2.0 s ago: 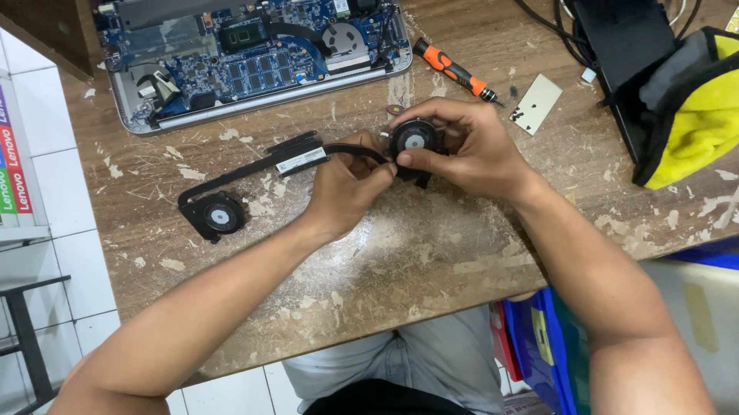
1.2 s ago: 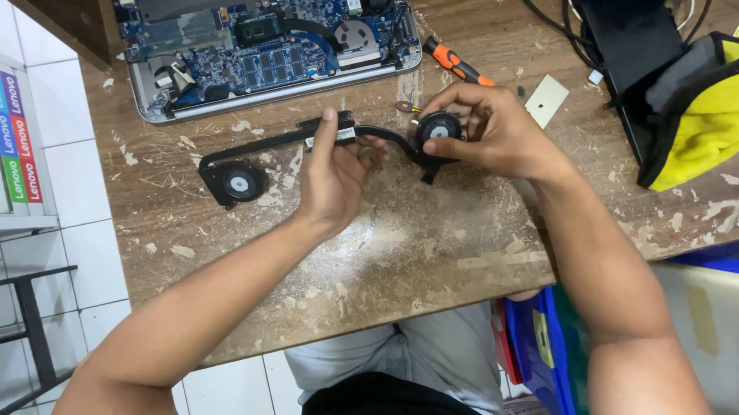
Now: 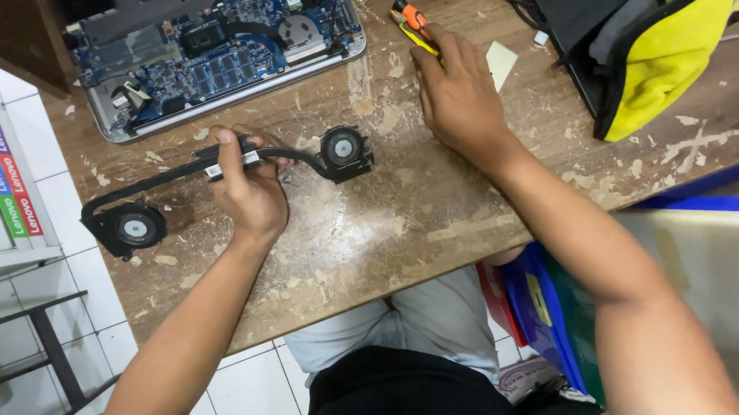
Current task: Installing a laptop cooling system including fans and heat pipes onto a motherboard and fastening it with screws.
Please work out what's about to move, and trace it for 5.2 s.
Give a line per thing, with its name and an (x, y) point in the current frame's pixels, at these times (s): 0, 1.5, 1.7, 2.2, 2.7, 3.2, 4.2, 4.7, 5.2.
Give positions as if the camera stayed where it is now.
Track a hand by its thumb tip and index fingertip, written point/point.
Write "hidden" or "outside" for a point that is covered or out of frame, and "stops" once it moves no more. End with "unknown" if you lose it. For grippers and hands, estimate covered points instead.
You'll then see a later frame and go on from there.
black dual-fan heat pipe assembly: (231, 160) (239, 153) (242, 151) (248, 148) (253, 140) (257, 137) (253, 145) (248, 148) (244, 150)
orange and black screwdriver: (413, 17) (413, 17) (413, 17) (413, 17) (413, 17) (413, 17) (413, 17) (403, 29) outside
yellow toothbrush: (418, 38) (432, 53) (423, 54) (422, 49) (422, 49) (422, 49) (422, 49) (398, 28) (412, 1)
left hand: (230, 134)/(242, 139) (240, 130)/(260, 138) (243, 128)/(258, 134) (249, 126)/(258, 134) (256, 119)/(269, 136) (261, 116)/(272, 137) (256, 123)/(268, 138) (257, 122)/(264, 132) (255, 125)/(270, 138)
right hand: (418, 73)/(417, 49) (463, 79)/(439, 69) (453, 98)/(427, 74) (433, 90)/(427, 82) (441, 89)/(437, 79) (482, 53)/(478, 49) (471, 74)/(467, 52) (414, 81)/(407, 57) (410, 99)/(417, 74)

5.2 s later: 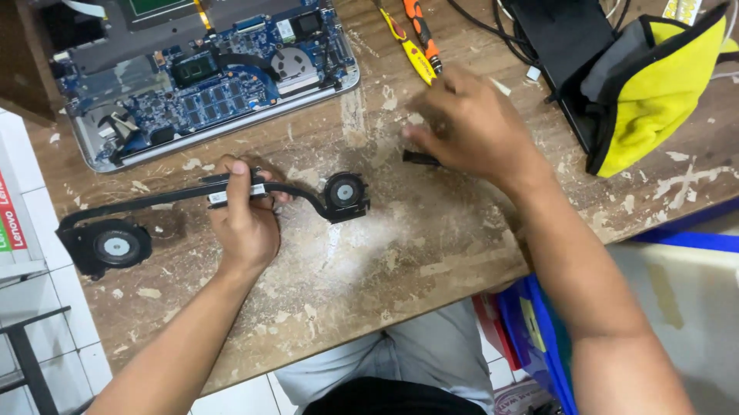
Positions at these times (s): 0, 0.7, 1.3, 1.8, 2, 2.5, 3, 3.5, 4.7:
black dual-fan heat pipe assembly: (231, 189) (236, 179) (268, 120) (259, 138) (258, 148) (270, 144) (294, 136) (283, 139) (281, 126)
open laptop with blue motherboard: (199, 52) (199, 52) (199, 52) (214, 68) (234, 93) (280, 155) stops
orange and black screwdriver: (421, 30) (411, 46) stops
yellow toothbrush: (405, 44) (399, 58) stops
small black brush: (420, 158) (387, 94) stops
left hand: (243, 165)/(259, 176) (231, 156)/(261, 172) (303, 186)/(265, 140) (256, 170)/(248, 155) (289, 173)/(276, 179) (332, 232)/(329, 234) (252, 171)/(218, 153) (239, 153)/(225, 135) (282, 198)/(278, 174)
right hand: (402, 136)/(410, 112) (306, 169)/(305, 145) (315, 150)/(306, 125) (300, 156)/(293, 144) (300, 164)/(290, 153) (313, 153)/(303, 145) (340, 146)/(340, 131) (329, 152)/(332, 131) (338, 191)/(335, 170)

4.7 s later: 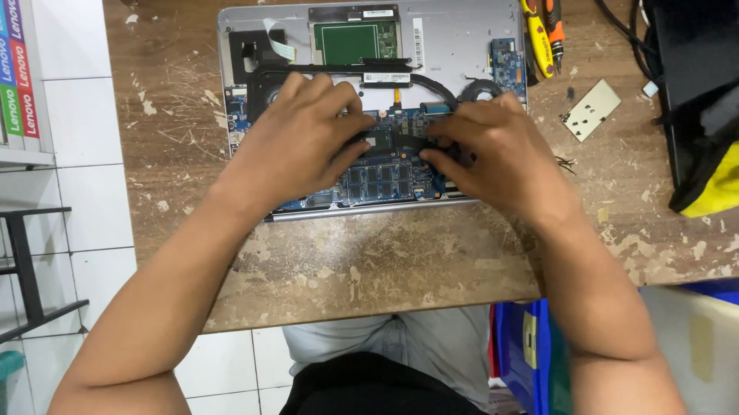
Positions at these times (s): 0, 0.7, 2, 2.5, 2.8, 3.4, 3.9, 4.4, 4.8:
small black brush: (530, 67) (530, 67) (530, 67) (530, 67) (530, 67) (530, 67) (532, 68) (534, 68) (542, 80)
left hand: (368, 150)/(370, 124) (360, 150)/(378, 128) (347, 161)/(363, 121) (346, 158)/(368, 128) (349, 157)/(372, 129) (354, 155)/(372, 130) (369, 154)/(377, 112) (371, 161)/(376, 116) (371, 235)/(402, 114)
right hand: (426, 159)/(429, 136) (422, 167)/(416, 145) (404, 167)/(389, 154) (406, 169)/(392, 154) (413, 157)/(399, 143) (437, 137)/(428, 122) (545, 71)/(534, 30) (539, 85)/(527, 59) (542, 93)/(548, 69)

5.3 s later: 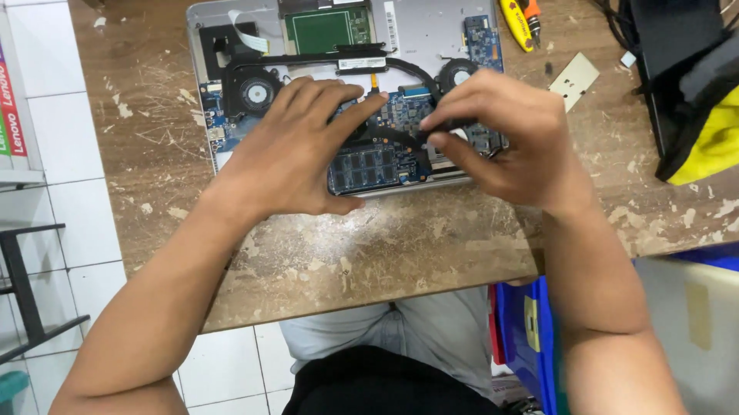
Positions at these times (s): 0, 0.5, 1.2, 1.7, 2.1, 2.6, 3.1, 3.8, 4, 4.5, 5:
small black brush: (439, 129) (410, 142) (411, 152) (411, 146) (412, 169) (410, 171) (410, 150) (410, 137) (396, 149) (403, 145) (401, 165)
left hand: (357, 214)/(380, 99) (353, 178)/(368, 81) (309, 121)/(354, 83) (312, 123)/(357, 86) (352, 150)/(361, 90) (348, 134)/(360, 91) (349, 133)/(359, 91) (365, 202)/(376, 91) (365, 200)/(375, 88) (363, 200)/(376, 99) (364, 199)/(377, 105)
right hand: (427, 136)/(429, 127) (392, 144)/(389, 133) (390, 164)/(385, 155) (392, 153)/(388, 144) (393, 184)/(385, 176) (389, 184)/(383, 176) (392, 160)/(386, 152) (394, 143)/(392, 134) (378, 157)/(371, 147) (383, 150)/(379, 139) (378, 174)/(378, 170)

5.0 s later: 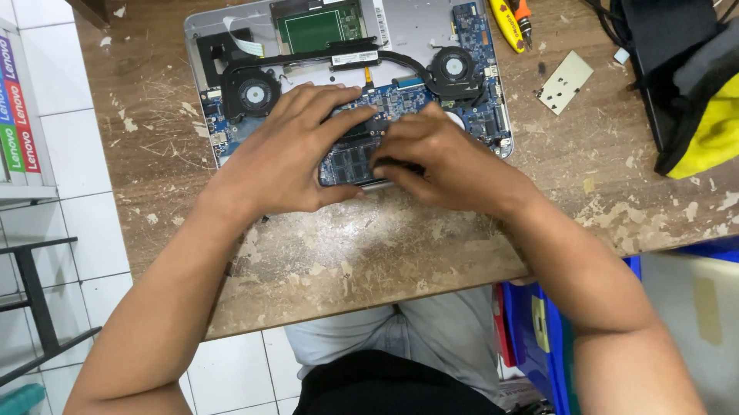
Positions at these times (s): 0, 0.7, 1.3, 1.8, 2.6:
small black brush: (398, 167) (413, 144) (402, 160) (451, 92) hidden
left hand: (363, 202)/(373, 110) (363, 201)/(374, 110) (362, 203)/(374, 114) (361, 201)/(374, 117) (351, 189)/(374, 114)
right hand: (376, 177)/(376, 173) (394, 151)/(393, 141) (386, 170)/(381, 160) (448, 93)/(429, 97) (447, 110)/(452, 68)

